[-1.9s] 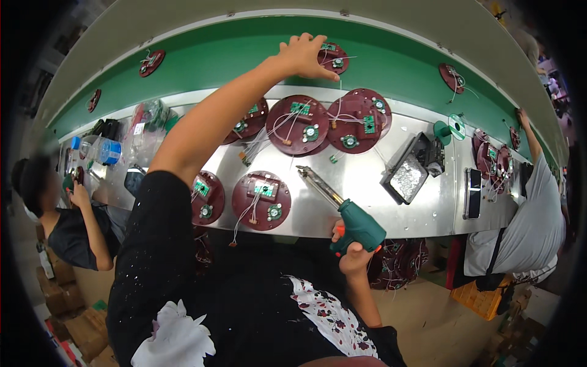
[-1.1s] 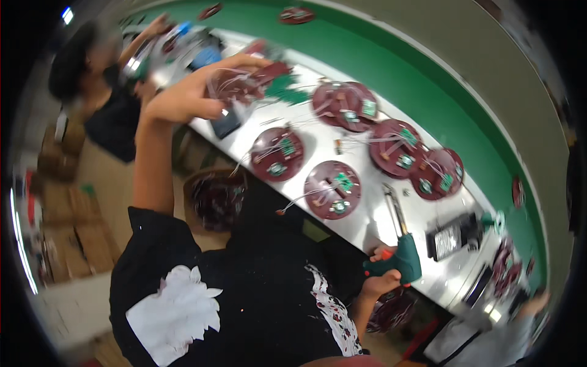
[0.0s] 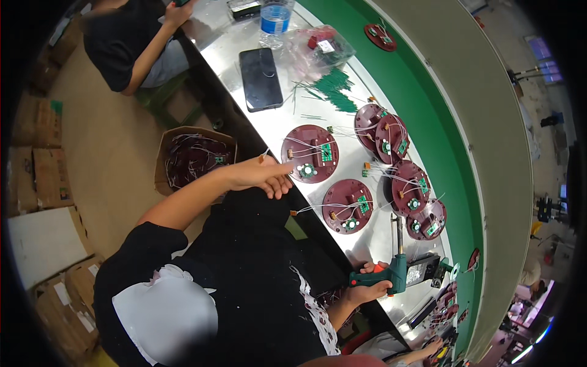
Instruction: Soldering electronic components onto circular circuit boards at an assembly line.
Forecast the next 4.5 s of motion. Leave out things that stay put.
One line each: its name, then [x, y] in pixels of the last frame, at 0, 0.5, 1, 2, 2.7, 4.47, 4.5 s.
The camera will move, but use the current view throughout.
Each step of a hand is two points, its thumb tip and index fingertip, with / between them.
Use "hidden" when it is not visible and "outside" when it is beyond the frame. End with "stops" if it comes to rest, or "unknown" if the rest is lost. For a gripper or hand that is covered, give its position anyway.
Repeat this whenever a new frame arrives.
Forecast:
green soldering gun: [394, 271] [395, 270] [390, 273] [388, 270] [399, 270] [384, 289] [384, 291]
maroon circuit disc: [310, 154] [227, 149] hidden hidden hidden hidden hidden
stack of maroon circuit discs: [382, 134] [382, 134] [382, 134] [383, 130] [263, 158] hidden hidden
maroon circuit disc: [380, 37] [380, 37] [380, 37] [380, 37] [380, 37] [434, 120] [435, 122]
left hand: [290, 176]/[287, 183] [220, 136]/[226, 141] [276, 199]/[265, 186] [386, 142]/[392, 108] [245, 158]/[255, 131] [434, 135]/[440, 109] [434, 136]/[440, 110]
right hand: [394, 287]/[382, 265] [394, 287]/[383, 265] [386, 288]/[379, 267] [383, 286]/[378, 262] [399, 284]/[385, 261] [380, 306]/[372, 277] [380, 307]/[372, 277]

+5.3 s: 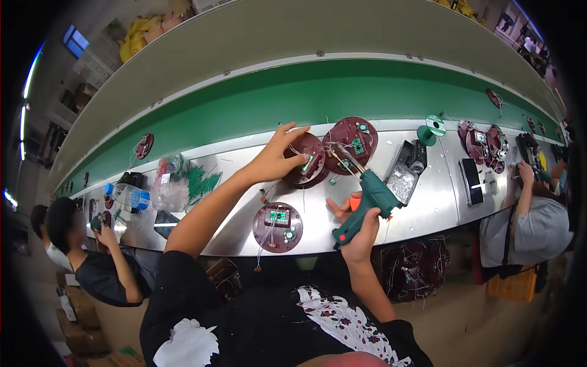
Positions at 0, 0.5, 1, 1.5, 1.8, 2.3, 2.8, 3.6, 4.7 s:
green soldering gun: [374, 195] [360, 169] [356, 167] [373, 179] [381, 185] [387, 191] [384, 184] [399, 184] [432, 235]
stack of maroon circuit discs: [304, 168] [304, 165] [295, 166] [283, 162] [265, 160] [218, 169] [183, 296] [189, 244] hidden
maroon circuit disc: [304, 157] [304, 156] [295, 158] [278, 157] [256, 152] [209, 167] [178, 306] hidden hidden
left hand: [311, 168]/[303, 126] [311, 156]/[295, 139] [299, 153]/[283, 142] [279, 152]/[277, 141] [248, 144]/[251, 142] [190, 165]/[205, 149] [162, 317]/[158, 282] [187, 238]/[187, 232] [324, 181]/[320, 153]
right hand: [381, 210]/[352, 196] [363, 180]/[341, 169] [359, 178]/[336, 164] [378, 198]/[354, 176] [386, 204]/[362, 181] [394, 209]/[367, 187] [397, 197]/[365, 179] [412, 191]/[385, 173] [436, 254]/[416, 224]

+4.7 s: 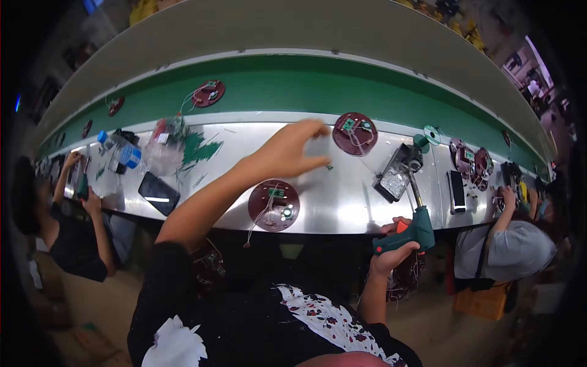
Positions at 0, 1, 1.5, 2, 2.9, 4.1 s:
green soldering gun: [417, 229] [429, 245] [418, 244] [408, 234] [406, 184] [404, 177]
maroon circuit disc: [355, 134] [230, 90] [224, 84] [163, 139] [226, 257] hidden
maroon circuit disc: [208, 94] [233, 95] [227, 90] [169, 148] [217, 262] hidden
left hand: [324, 163]/[323, 137] [224, 77]/[216, 82] [229, 79]/[226, 79] [156, 128]/[161, 112] [214, 261]/[223, 254] [237, 195]/[230, 195]
right hand: [421, 247]/[402, 219] [430, 261]/[411, 232] [418, 263]/[401, 237] [411, 257]/[389, 227] [416, 197]/[386, 190] [415, 176]/[387, 173]

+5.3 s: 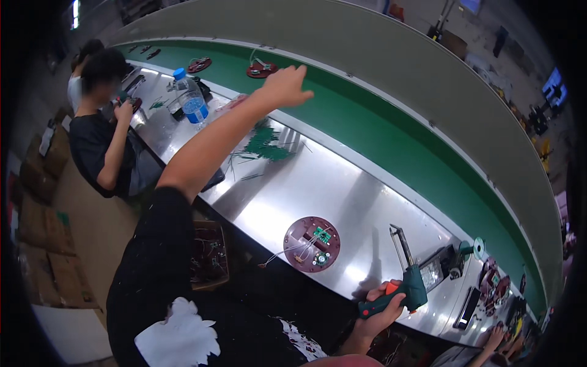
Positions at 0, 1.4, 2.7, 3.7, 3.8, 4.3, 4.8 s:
green soldering gun: [410, 286] [418, 287] [406, 294] [406, 309] [405, 308] [383, 301] [376, 302]
maroon circuit disc: [311, 244] [311, 244] [324, 243] [321, 252] [321, 253] stops
maroon circuit disc: [261, 70] [220, 229] hidden hidden hidden hidden hidden
left hand: [311, 98]/[300, 81] [222, 215]/[231, 227] [313, 242]/[334, 210] [331, 246]/[331, 240] [333, 245]/[331, 238] [337, 238]/[332, 232] [337, 239]/[332, 233]
right hand: [407, 295]/[395, 283] [413, 297]/[403, 282] [393, 300]/[393, 285] [392, 317]/[393, 298] [392, 318]/[392, 298] [372, 315]/[371, 295] [359, 315]/[366, 296]

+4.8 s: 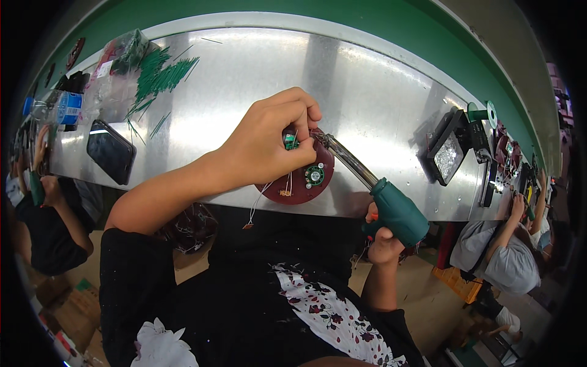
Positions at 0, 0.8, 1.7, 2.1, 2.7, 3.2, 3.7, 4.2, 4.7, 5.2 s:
green soldering gun: [394, 208] [413, 204] [401, 199] [406, 201] [426, 207] [429, 205] [421, 212] [405, 217] [414, 200] [416, 201]
maroon circuit disc: [296, 166] hidden [290, 160] [287, 159] outside stops
right hand: [380, 237]/[378, 199] [406, 231]/[395, 188] [394, 228]/[385, 187] [400, 229]/[391, 186] [421, 231]/[410, 188] [424, 223]/[406, 191] [412, 222]/[405, 199] [352, 277]/[374, 244] [311, 311]/[319, 298] [297, 303]/[305, 288]

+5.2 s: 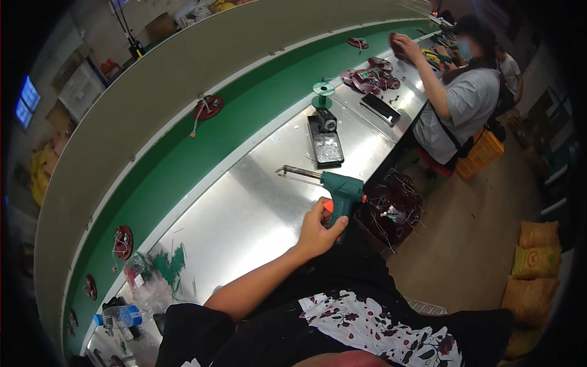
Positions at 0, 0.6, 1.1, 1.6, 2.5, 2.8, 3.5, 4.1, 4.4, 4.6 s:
green soldering gun: [340, 189] [345, 190] [340, 187] [350, 189] [355, 183] [345, 178] [360, 189] [347, 188] [357, 182] [338, 189]
maroon circuit disc: [123, 242] [123, 242] [123, 242] [123, 242] [123, 242] [123, 242] [123, 242] [164, 186] [218, 224] [224, 244]
left hand: [345, 217]/[337, 210] [347, 218]/[340, 210] [345, 214]/[337, 205] [352, 218]/[341, 210] [360, 211]/[347, 204] [353, 207]/[340, 200] [348, 219]/[341, 203] [188, 177]/[162, 176] [262, 217]/[230, 205] [260, 230]/[232, 229]
right hand: [385, 313]/[377, 300] [378, 295]/[369, 283] [373, 362]/[369, 351] [368, 312]/[358, 306] [366, 225]/[359, 226] [378, 251]/[377, 247] [354, 195]/[334, 191] [344, 196]/[324, 196] [356, 191]/[330, 191] [342, 196]/[317, 200]

